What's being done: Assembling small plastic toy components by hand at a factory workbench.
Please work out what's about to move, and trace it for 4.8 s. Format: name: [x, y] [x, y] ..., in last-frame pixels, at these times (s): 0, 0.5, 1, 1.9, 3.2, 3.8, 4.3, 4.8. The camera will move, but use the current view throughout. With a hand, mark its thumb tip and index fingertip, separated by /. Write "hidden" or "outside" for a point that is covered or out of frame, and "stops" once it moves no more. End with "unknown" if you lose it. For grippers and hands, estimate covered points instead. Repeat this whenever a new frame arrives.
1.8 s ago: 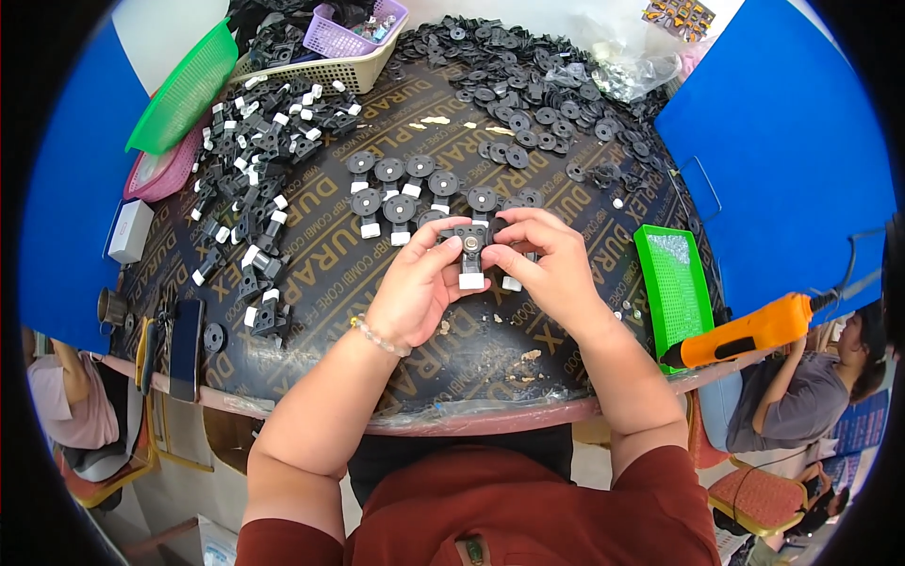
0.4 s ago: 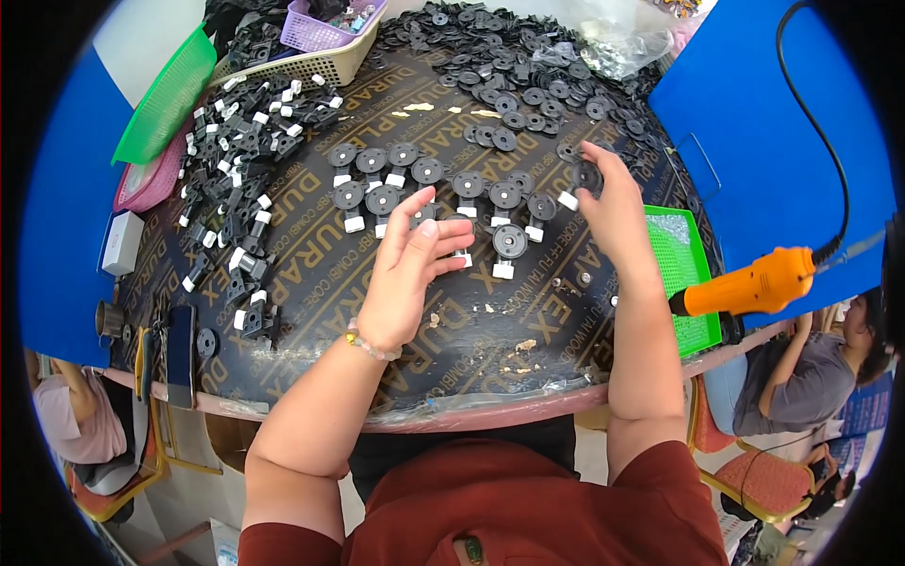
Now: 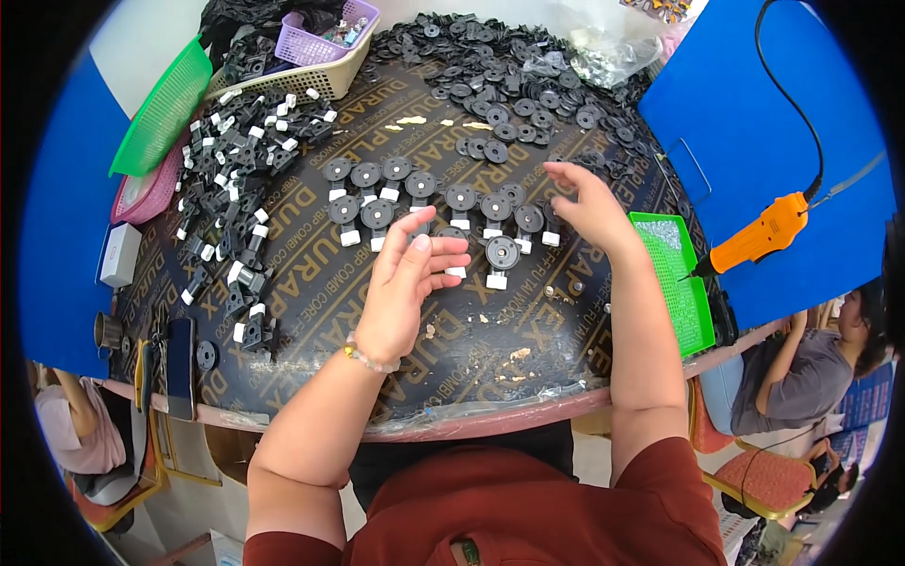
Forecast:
black bracket with white tip: hidden hidden [251, 330] [395, 246] [415, 246] [455, 283] [493, 198] [392, 146]
black plastic disc: hidden [515, 161] [479, 339] [486, 335] [479, 337] [457, 261] [498, 177] [394, 133]
left hand: [423, 236]/[434, 213] [468, 287]/[459, 261] [264, 344]/[252, 313] [385, 228]/[400, 211] [403, 236]/[415, 215] [443, 269]/[455, 240] [441, 267]/[447, 230] [450, 268]/[461, 263]
right hand: [556, 200]/[547, 168] [512, 162]/[516, 155] [495, 320]/[492, 310] [502, 272]/[505, 270] [492, 348]/[479, 320] [450, 281]/[464, 238] [487, 191]/[504, 159] [380, 147]/[397, 126]

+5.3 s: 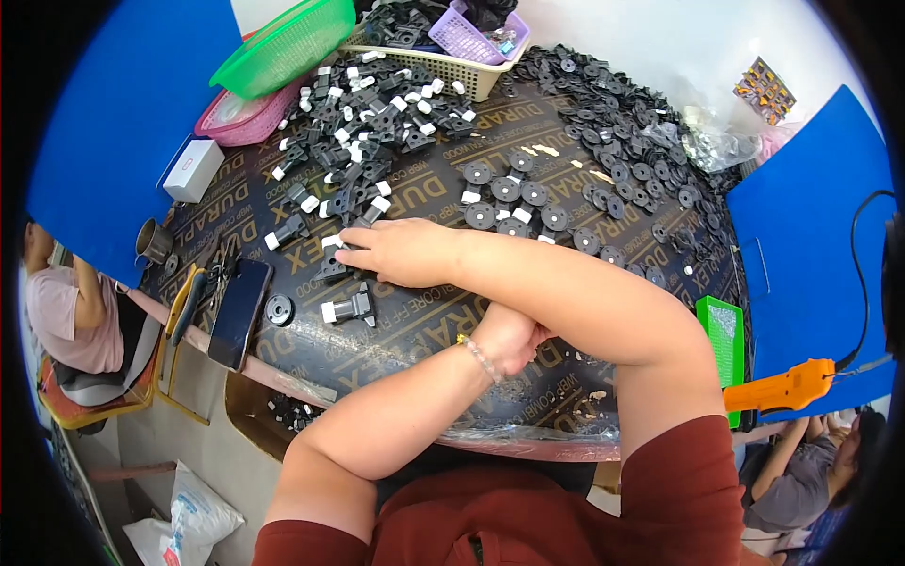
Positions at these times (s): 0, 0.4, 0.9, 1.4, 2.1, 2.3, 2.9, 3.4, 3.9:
black bracket with white tip: [344, 246] [405, 238] [567, 281] [576, 314] [567, 320] [559, 312] [548, 279] [550, 278] [579, 224]
black plastic disc: hidden hidden hidden hidden hidden [618, 194] [557, 253] [550, 261] [588, 202]
left hand: [552, 279]/[561, 277] [561, 303]/[573, 303] [569, 299]/[557, 250] [567, 317]/[571, 283] [570, 314]/[573, 295] [564, 305]/[566, 288] [538, 270]/[539, 243] [542, 272]/[538, 236] [543, 269]/[528, 232]
right hand: [373, 272]/[345, 259] [410, 249]/[399, 230] [646, 274]/[644, 270] [636, 331]/[639, 328] [652, 230]/[648, 219] [611, 207]/[617, 189] [551, 270]/[555, 233] [548, 284]/[550, 240] [575, 215]/[583, 185]

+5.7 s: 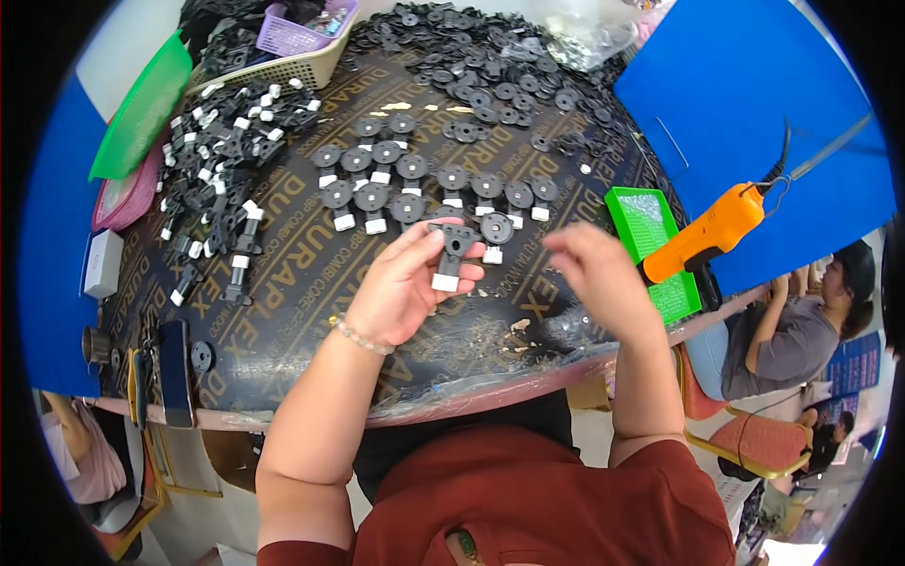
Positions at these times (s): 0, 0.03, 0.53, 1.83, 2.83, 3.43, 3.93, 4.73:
black bracket with white tip: [451, 255] [451, 255] [440, 256] [458, 264] [433, 242] [418, 228] [425, 230] [455, 138]
black plastic disc: hidden hidden hidden hidden [472, 131] [413, 206] [422, 210] [457, 124]
small metal bearing: hidden hidden hidden [487, 254] [433, 231] hidden hidden hidden
left hand: [438, 232]/[461, 223] [437, 231]/[460, 223] [432, 232]/[452, 223] [450, 245]/[466, 234] [420, 224]/[435, 212] [397, 214]/[412, 194] [402, 218]/[405, 190] [421, 229]/[427, 196]
right hand: [556, 259]/[553, 246] [560, 271]/[557, 260] [601, 288]/[605, 286] [499, 249]/[501, 249] [472, 137]/[467, 122] [432, 228]/[428, 213] [438, 222]/[415, 189] [455, 141]/[451, 113]

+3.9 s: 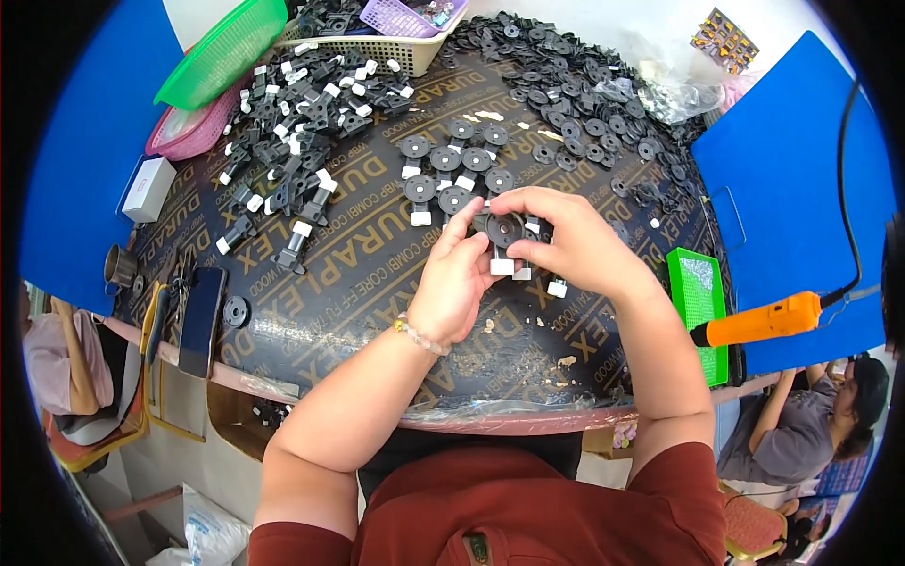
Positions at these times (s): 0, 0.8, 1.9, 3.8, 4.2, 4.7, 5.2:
black bracket with white tip: [502, 248] [545, 163] [518, 170] stops
black plastic disc: [505, 228] [549, 150] [523, 154] stops
black bracket with white tip: hidden hidden [516, 273] [514, 274] [516, 262] [515, 258] [509, 250]
black plastic disc: hidden hidden hidden [566, 140] [590, 166] [590, 175] [572, 180]
small metal bearing: hidden hidden [642, 330] hidden [519, 252] [517, 248] [510, 239]
left hand: [482, 230]/[487, 202] [513, 251]/[524, 219] [522, 287]/[537, 244] [524, 263]/[525, 245] [511, 248]/[517, 234] [504, 249]/[514, 227] [497, 243]/[504, 219]
right hand: [517, 244]/[502, 205] [542, 166]/[543, 137] [645, 331]/[646, 333] [564, 164]/[566, 153] [593, 164]/[585, 151] [588, 181]/[584, 168] [568, 184]/[573, 176]

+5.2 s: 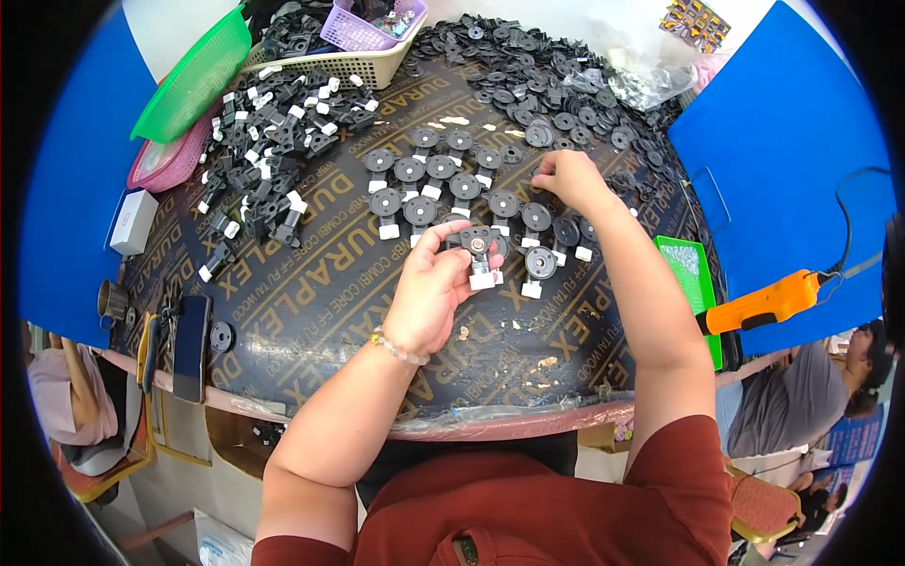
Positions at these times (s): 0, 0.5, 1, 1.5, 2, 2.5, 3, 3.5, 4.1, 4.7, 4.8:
black bracket with white tip: [479, 255] [480, 262] [513, 192] [522, 185] stops
black plastic disc: [544, 177] [483, 241] [522, 172] stops
black bracket with white tip: hidden hidden hidden hidden [283, 218] [295, 210] [399, 181] [464, 252] [480, 268] [496, 275] [492, 278]
black plastic disc: hidden hidden hidden hidden hidden hidden [542, 106] [557, 355] stops
small metal bearing: hidden hidden hidden hidden hidden hidden hidden hidden hidden [543, 284] [520, 277]
left hand: [464, 250]/[470, 225] [466, 253]/[470, 224] [473, 256]/[455, 216] [471, 251]/[458, 216] [499, 288]/[511, 233] [305, 223]/[296, 209] [389, 201]/[389, 155] [462, 265]/[453, 221] [474, 270]/[477, 230] [495, 284]/[497, 247] [496, 287]/[499, 251]
right hand: [540, 182]/[545, 173] [500, 261]/[467, 214] [531, 191]/[515, 148] [532, 151]/[519, 134] [512, 152]/[515, 144] [512, 156]/[518, 143] [550, 105]/[540, 100] [583, 340]/[578, 325] [625, 317]/[623, 315] [554, 287]/[557, 283] [532, 276]/[535, 272]

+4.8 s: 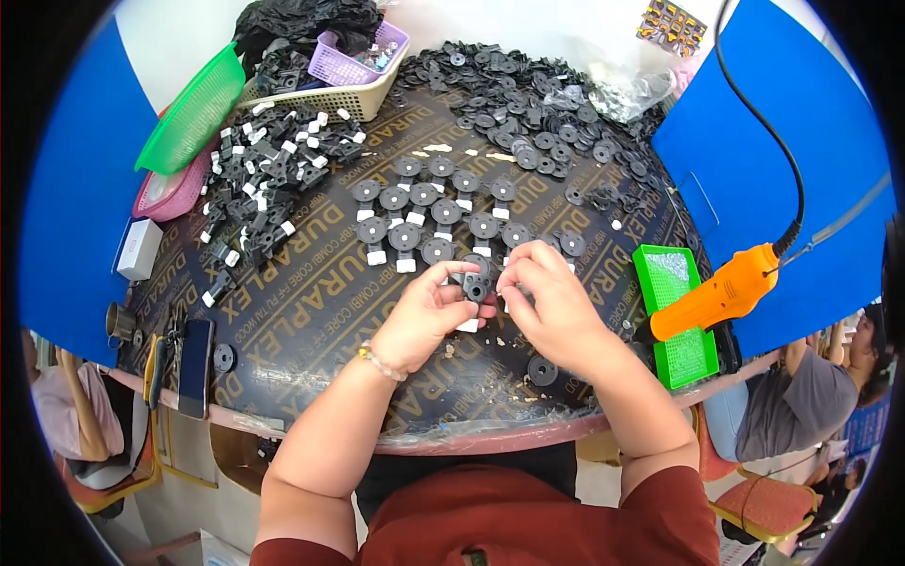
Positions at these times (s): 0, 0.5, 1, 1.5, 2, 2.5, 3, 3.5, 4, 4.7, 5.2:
black bracket with white tip: [472, 296] [469, 300] [452, 295] [483, 320] [486, 325] [536, 234] [540, 212] [525, 216] stops
black plastic disc: [542, 369] [542, 369] [530, 362] [493, 305] [494, 309] [546, 216] [543, 196] [529, 199] stops
black bracket with white tip: hidden hidden hidden hidden hidden [267, 238] [267, 238] [294, 221] [461, 253] [464, 254] [490, 289]
small metal bearing: [499, 294] [474, 291] hidden hidden hidden hidden hidden hidden hidden hidden hidden
small metal bearing: hidden hidden hidden hidden hidden hidden hidden hidden hidden [629, 310] [581, 295]
left hand: [478, 305]/[481, 271] [470, 294]/[480, 273] [456, 276]/[468, 269] [472, 298]/[496, 286] [483, 302]/[495, 281] [481, 290]/[471, 244] [398, 270]/[393, 240] [291, 228]/[296, 217] [443, 257]/[446, 227] [438, 260]/[434, 220] [476, 302]/[476, 257]
right hand: [511, 292]/[513, 288] [534, 326]/[537, 309] [527, 362]/[513, 336] [497, 330]/[499, 263] [499, 334]/[491, 277] [546, 236]/[546, 178] [545, 210]/[532, 170] [596, 317]/[600, 285] [628, 330]/[628, 323] [633, 312]/[635, 308] [584, 297]/[588, 294]

